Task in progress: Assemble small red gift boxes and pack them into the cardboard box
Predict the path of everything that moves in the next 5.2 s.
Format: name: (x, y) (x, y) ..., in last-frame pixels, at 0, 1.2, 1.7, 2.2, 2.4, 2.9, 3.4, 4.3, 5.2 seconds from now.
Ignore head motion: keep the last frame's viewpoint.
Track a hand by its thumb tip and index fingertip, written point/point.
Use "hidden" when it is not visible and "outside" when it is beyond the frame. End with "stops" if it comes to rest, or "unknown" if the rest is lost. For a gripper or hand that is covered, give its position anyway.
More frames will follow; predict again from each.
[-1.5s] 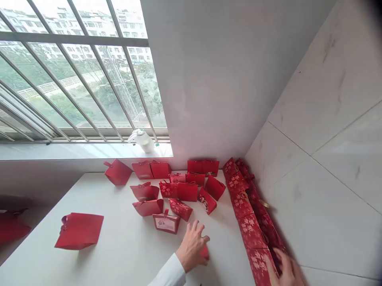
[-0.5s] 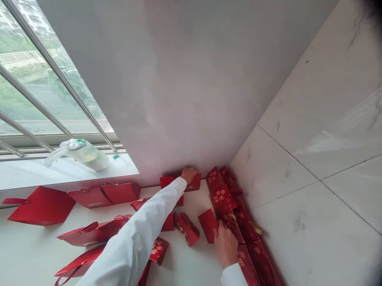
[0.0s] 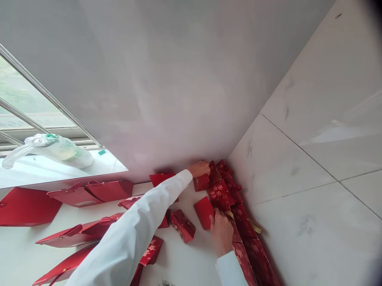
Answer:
plain red gift box: (157, 222) (157, 222) (157, 222) (157, 222) (157, 222) (157, 222) (157, 222) (157, 222) (162, 215)
plain red gift box: (163, 205) (163, 205) (168, 205) (184, 194) (213, 257) outside (222, 279) stops
plain red gift box: (162, 180) (164, 180) (222, 262) (214, 235) (214, 235) (214, 235) (214, 235) (214, 235) hidden
left hand: (209, 172)/(207, 174) outside (157, 210)/(162, 202) (171, 202)/(173, 204) (199, 262)/(202, 272) outside outside outside outside
right hand: (215, 216)/(215, 212) (173, 178)/(174, 175) (239, 267)/(237, 261) (231, 243)/(236, 233) outside outside outside outside (167, 212)/(171, 204)

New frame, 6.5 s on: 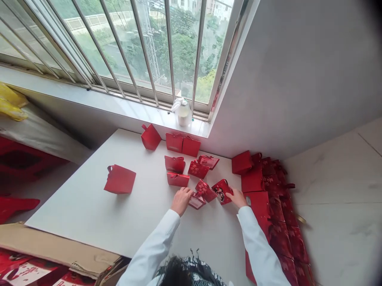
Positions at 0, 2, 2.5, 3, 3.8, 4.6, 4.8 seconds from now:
plain red gift box with ribbon: (120, 180) (187, 182) (240, 197) stops
plain red gift box with strap: (151, 137) (151, 137) (151, 137) (151, 137) (149, 138) (185, 172) (207, 191)
plain red gift box: (191, 146) (191, 146) (191, 146) (191, 146) (186, 148) (237, 236) (242, 222)
plain red gift box: (178, 180) (239, 169) stops
red gift box with pink panel: (196, 201) (173, 203) stops
red gift box with cartoon print: (222, 191) (196, 186) stops
left hand: (189, 197)/(193, 196) (198, 184)/(195, 180) (250, 197)/(250, 193) (212, 171)/(215, 172) (142, 138)/(143, 135) unknown
right hand: (227, 192)/(226, 187) (251, 174)/(256, 174) (250, 231)/(252, 220) (224, 212)/(222, 211) (188, 143)/(185, 138) (248, 233)/(249, 227) (255, 225)/(255, 219)

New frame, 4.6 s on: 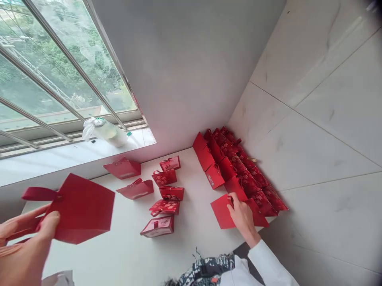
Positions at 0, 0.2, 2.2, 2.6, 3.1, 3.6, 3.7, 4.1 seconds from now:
plain red gift box with strap: (138, 203) (167, 210) (241, 223) stops
plain red gift box: (123, 168) (123, 168) (123, 168) (123, 168) (117, 176) (149, 147) (170, 143) (187, 151)
plain red gift box: (225, 211) (224, 196) (226, 201) stops
plain red gift box: (136, 189) (136, 189) (136, 189) (137, 196) (123, 208) (124, 206) stops
right hand: (229, 203)/(228, 198) (232, 192)/(230, 187) unknown

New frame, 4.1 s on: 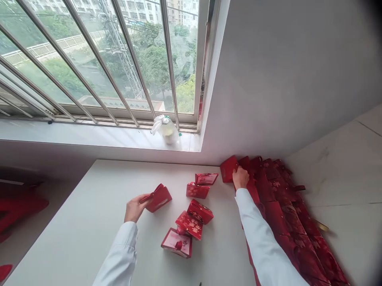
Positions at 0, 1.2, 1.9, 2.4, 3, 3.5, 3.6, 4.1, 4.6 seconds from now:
plain red gift box: (158, 199) (235, 191) (232, 191) stops
red gift box with pink panel: (177, 242) (177, 242) (180, 244) (177, 249) (182, 241) (180, 235) (180, 232) (175, 218) (149, 184)
red floral gift box: (189, 225) (189, 225) (187, 229) (188, 232) (182, 212) stops
red gift box with cartoon print: (201, 211) (201, 211) (201, 211) (201, 211) (202, 205) (191, 193) (189, 191) stops
left hand: (152, 197)/(151, 197) (174, 228)/(178, 219) (169, 252)/(175, 242) (169, 247)/(173, 247) (169, 245)/(175, 246) (174, 238)/(176, 225) (177, 234)/(178, 230) (169, 220)/(169, 221) (144, 184)/(145, 184)
right hand: (235, 170)/(237, 170) (242, 195)/(245, 193) (194, 231)/(194, 228) (200, 233)/(195, 227) (199, 221)/(206, 206) unknown

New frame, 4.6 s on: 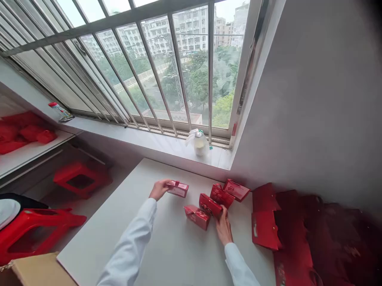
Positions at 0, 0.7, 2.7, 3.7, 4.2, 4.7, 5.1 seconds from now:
red gift box with pink panel: (177, 188) (189, 180) stops
red gift box with pink panel: (236, 190) (236, 190) (236, 190) (236, 190) (237, 192) (238, 194) outside
left hand: (173, 187)/(173, 187) (157, 251)/(166, 236) unknown
right hand: (216, 215)/(220, 205) (201, 224)/(210, 216) outside outside (246, 202)/(248, 196) (243, 195)/(242, 195) outside

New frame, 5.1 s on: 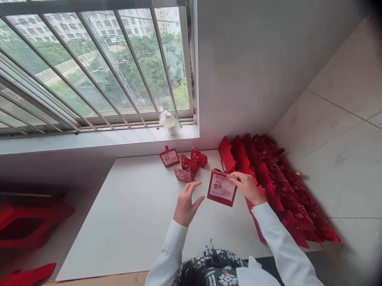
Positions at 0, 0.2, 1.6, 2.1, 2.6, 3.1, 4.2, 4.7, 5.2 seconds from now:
red gift box with pink panel: (222, 188) (222, 219) outside outside (243, 281) (235, 280) (236, 281) (235, 275) (240, 279)
left hand: (203, 194)/(203, 183) (219, 203)/(220, 192) (229, 247)/(229, 244) (248, 278)/(253, 279) (235, 242)/(236, 235) (235, 238)/(231, 234) outside (236, 277)/(244, 273) (236, 265)/(240, 262)
right hand: (228, 177)/(227, 179) (227, 201)/(228, 206) (246, 244)/(241, 239) (267, 263)/(265, 266) (247, 234)/(248, 225) (240, 233)/(243, 224) outside (248, 271)/(246, 276) (243, 262)/(240, 261)

